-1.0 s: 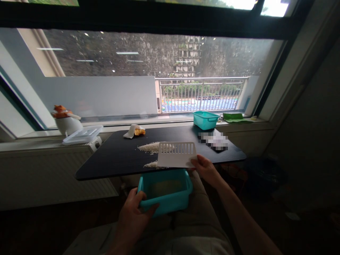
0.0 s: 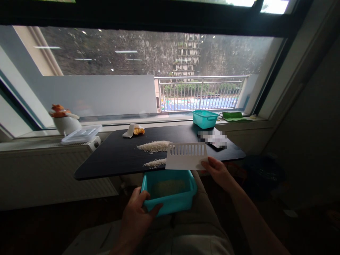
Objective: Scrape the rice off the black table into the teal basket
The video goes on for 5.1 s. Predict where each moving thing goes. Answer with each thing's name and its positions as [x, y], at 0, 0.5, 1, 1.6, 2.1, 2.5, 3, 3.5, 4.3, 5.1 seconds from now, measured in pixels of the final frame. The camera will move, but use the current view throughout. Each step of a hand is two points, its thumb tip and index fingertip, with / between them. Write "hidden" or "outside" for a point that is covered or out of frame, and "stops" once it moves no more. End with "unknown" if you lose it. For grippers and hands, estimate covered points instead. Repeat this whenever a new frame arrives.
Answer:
teal plastic basket: [168, 193] [180, 194] [180, 193] stops
white slotted plastic scraper: [186, 157] [202, 149] [200, 149] [201, 152] [199, 148] [201, 155] [198, 148] [201, 155] stops
narrow pile of white rice: [156, 163] [163, 162] stops
left hand: [159, 202]/[150, 203] [168, 206]/[161, 206] [169, 205]/[161, 205] stops
right hand: [202, 161]/[199, 159] [215, 156]/[212, 155] [213, 155]/[211, 154] [214, 159]/[211, 157] [209, 151]/[208, 151] [214, 162]/[212, 159] [209, 152]/[207, 151] [214, 162]/[212, 159] stops

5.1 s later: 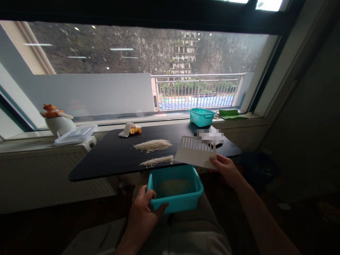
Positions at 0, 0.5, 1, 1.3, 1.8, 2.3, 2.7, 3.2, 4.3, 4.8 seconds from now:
teal plastic basket: [175, 189] [174, 190] [174, 190] [172, 190] [167, 189] [164, 188] [169, 190] [177, 189] [172, 190] [173, 190]
white slotted plastic scraper: [196, 152] [194, 151] [180, 143] [170, 146] [163, 153] [153, 151] [183, 147] [196, 154] [191, 149] [187, 150]
left hand: [164, 202]/[156, 204] [163, 202]/[155, 204] [162, 203]/[154, 204] [160, 203]/[153, 204] [156, 200]/[148, 202] [152, 199]/[145, 202] [158, 202]/[150, 202] [165, 201]/[157, 201] [161, 201]/[153, 202] [162, 201]/[153, 202]
right hand: [208, 159]/[206, 157] [204, 156]/[203, 154] [191, 147]/[190, 144] [181, 149]/[179, 146] [176, 156]/[174, 153] [164, 153]/[163, 149] [194, 152]/[195, 153] [208, 161]/[208, 160] [203, 155]/[204, 157] [199, 154]/[199, 154]

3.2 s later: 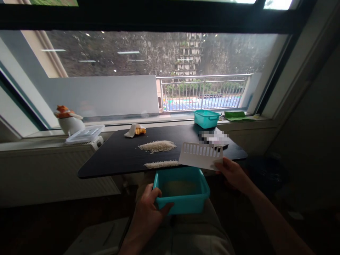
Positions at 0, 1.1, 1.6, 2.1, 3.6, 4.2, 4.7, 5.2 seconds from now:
white slotted plastic scraper: [201, 156] [196, 151] [191, 151] [196, 153] [200, 160] stops
right hand: [214, 163]/[213, 163] [208, 157]/[209, 159] [204, 156]/[204, 156] [204, 157]/[205, 156] [209, 165]/[209, 165] [210, 163]/[209, 163] [209, 159]/[208, 158] [210, 161]/[209, 160]

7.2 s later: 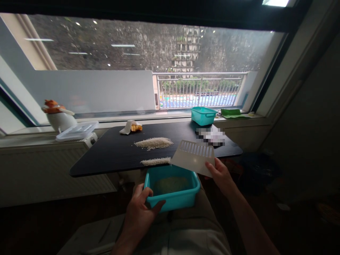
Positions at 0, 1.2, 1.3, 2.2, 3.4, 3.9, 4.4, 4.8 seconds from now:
white slotted plastic scraper: [194, 157] [193, 151] [193, 152] [190, 151] stops
right hand: [205, 161]/[204, 159] [203, 155]/[203, 152] [202, 155]/[202, 153] [200, 155]/[200, 153] [201, 154]/[200, 152] [198, 154]/[197, 153] [201, 154]/[199, 152] [198, 152]/[198, 151]

